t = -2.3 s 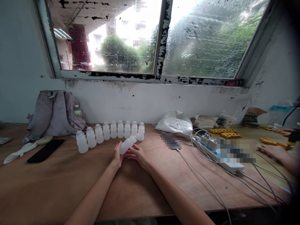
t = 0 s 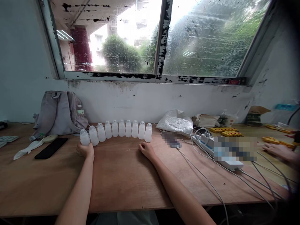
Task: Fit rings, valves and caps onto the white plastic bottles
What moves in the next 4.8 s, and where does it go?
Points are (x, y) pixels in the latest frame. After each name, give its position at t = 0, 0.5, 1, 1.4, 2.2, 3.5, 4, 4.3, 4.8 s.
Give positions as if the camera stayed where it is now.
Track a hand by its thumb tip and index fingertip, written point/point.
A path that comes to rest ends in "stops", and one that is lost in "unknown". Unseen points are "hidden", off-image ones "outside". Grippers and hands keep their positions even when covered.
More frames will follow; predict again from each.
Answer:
white plastic bottle: (85, 139) (123, 142) (126, 144) (125, 142) (124, 147) (119, 140) stops
clear bottle cap: (83, 133) (132, 143) (134, 145) (132, 144) (135, 143) (144, 143) (135, 141) (132, 143) (132, 142)
left hand: (91, 142)/(82, 142) (116, 143)/(120, 138) (121, 145)/(126, 139) (119, 145)/(125, 138) (123, 150)/(125, 145) (117, 143)/(119, 137) stops
right hand: (140, 144)/(141, 150) (141, 138)/(137, 142) (134, 140)/(133, 145) (133, 141)/(131, 142) (135, 141)/(135, 141) (146, 137)/(146, 142) (138, 144)/(137, 140) (134, 147)/(133, 138) (135, 145)/(134, 143)

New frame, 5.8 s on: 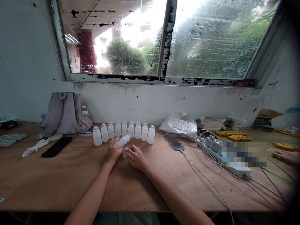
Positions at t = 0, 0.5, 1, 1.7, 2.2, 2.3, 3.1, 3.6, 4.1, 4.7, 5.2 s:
white plastic bottle: (122, 141) (122, 141) (133, 148) (133, 150) (128, 145) (129, 146) (132, 149) (128, 141) (88, 143) (92, 142) (90, 144)
clear bottle cap: (127, 153) (141, 144) hidden hidden hidden hidden hidden hidden hidden hidden (143, 144)
white screw ring: (127, 138) (126, 137) (138, 146) (140, 144) (134, 137) (135, 138) (139, 144) (143, 140) (139, 145) (137, 151) (133, 152)
clear nipple valve: (130, 136) (129, 135) hidden hidden (136, 134) (138, 135) (143, 142) (146, 139) (142, 144) (139, 149) (135, 150)
left hand: (121, 146)/(121, 139) (121, 145)/(120, 139) (133, 153)/(133, 145) (130, 144)/(137, 151) (124, 141)/(131, 145) (125, 141)/(131, 146) (129, 144)/(133, 150) (127, 142)/(129, 142) (92, 142)/(84, 143) (97, 142)/(90, 136) (133, 155)/(133, 145)
right hand: (128, 155)/(125, 152) (142, 145)/(140, 140) unknown

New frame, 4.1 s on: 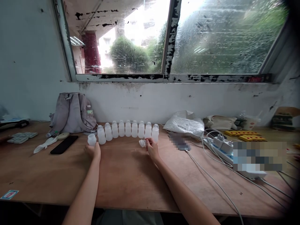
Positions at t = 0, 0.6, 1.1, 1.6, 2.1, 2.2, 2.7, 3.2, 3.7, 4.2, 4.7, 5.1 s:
white plastic bottle: (101, 135) (101, 135) (101, 135) (101, 135) (101, 135) (101, 135) (101, 135) (101, 135) (101, 135) (101, 132) (102, 134) (126, 139)
clear bottle cap: hidden hidden (146, 143) (146, 143) (146, 143) (146, 143) (146, 143) (152, 142) (152, 146) stops
white screw ring: (142, 144) (140, 150) (136, 151) (133, 150) (117, 144) (117, 145) (118, 144) (118, 144) (117, 144) stops
clear nipple valve: (145, 143) (142, 148) (138, 149) (135, 149) (137, 145) (136, 145) (134, 144) stops
clear bottle cap: hidden hidden hidden hidden hidden hidden (100, 128) (100, 128) (100, 128) (101, 127) (101, 126) (125, 131)
left hand: (96, 141)/(89, 142) (100, 140)/(94, 135) (136, 154)/(136, 144) (134, 153)/(135, 144) (119, 146)/(118, 144) (118, 147)/(118, 145) (118, 147)/(117, 142) (119, 147)/(118, 144) (118, 147)/(116, 142) (108, 131)/(104, 125) (104, 128)/(101, 125) (126, 135)/(123, 126)
right hand: (147, 139)/(145, 140) (139, 147)/(141, 148) (139, 147)/(137, 149) (136, 149)/(133, 144) (139, 148)/(137, 147) (139, 147)/(137, 147) (138, 146)/(136, 137) (145, 143)/(143, 139) (136, 147)/(135, 141) (134, 148)/(133, 145) (135, 146)/(134, 144) (140, 140)/(137, 140)

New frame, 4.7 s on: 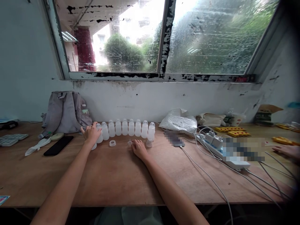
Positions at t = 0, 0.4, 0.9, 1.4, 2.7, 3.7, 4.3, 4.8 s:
white plastic bottle: (99, 133) (123, 138) (132, 146) (128, 150) (130, 149) (130, 144) stops
clear bottle cap: (98, 126) (122, 130) (135, 135) (135, 138) (136, 138) hidden (143, 141) (143, 142)
left hand: (101, 128)/(97, 124) (123, 134)/(120, 125) (136, 151)/(135, 144) (128, 148)/(134, 151) (130, 148)/(136, 151) (132, 148)/(129, 142) (131, 146)/(127, 141) (131, 147)/(127, 141)
right hand: (132, 144)/(131, 143) (137, 138)/(134, 138) (132, 135)/(132, 137) (137, 132)/(132, 135) (138, 131)/(135, 134) unknown

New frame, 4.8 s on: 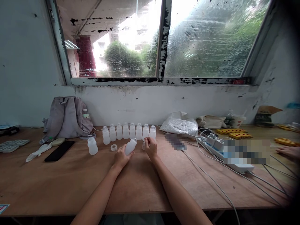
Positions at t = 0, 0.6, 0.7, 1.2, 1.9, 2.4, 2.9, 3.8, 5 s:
white plastic bottle: (130, 147) (132, 153) (131, 152) (129, 150) (129, 148) (119, 141) (100, 141) stops
white screw ring: (134, 142) (137, 147) (136, 144) (135, 141) (139, 144) (137, 147) (132, 153) (132, 150) (120, 147)
clear nipple valve: (136, 139) (137, 138) (137, 138) (138, 137) (141, 141) (140, 144) (132, 148) stops
left hand: (133, 151)/(128, 145) (133, 149)/(138, 156) (130, 146)/(138, 154) (127, 143)/(136, 151) (133, 152)/(129, 144) (120, 140)/(117, 136) (103, 138)/(99, 136) (133, 151)/(135, 145) (121, 148)/(119, 144)
right hand: (145, 139)/(143, 141) (136, 140)/(138, 145) (136, 139)/(135, 143) (142, 136)/(140, 140) (142, 138)/(141, 140) (141, 140)/(139, 143) (132, 148)/(133, 150) (135, 148)/(134, 148) (139, 149)/(137, 146)

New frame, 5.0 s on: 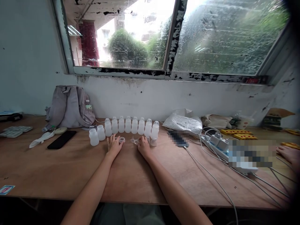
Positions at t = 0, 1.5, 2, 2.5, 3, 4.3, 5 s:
white plastic bottle: (108, 128) (108, 128) (108, 128) (108, 128) (108, 128) (109, 127) (134, 138)
left hand: (123, 142)/(120, 137) (124, 143)/(122, 137) (122, 142)/(120, 137) (121, 142)/(120, 137) (121, 142)/(119, 138) (111, 124)/(109, 120) (137, 144)/(131, 133)
right hand: (141, 143)/(139, 140) (138, 145)/(134, 140) (137, 144)/(134, 139) (138, 143)/(134, 138) (144, 141)/(142, 139) (143, 139)/(140, 137) (144, 134)/(140, 132)

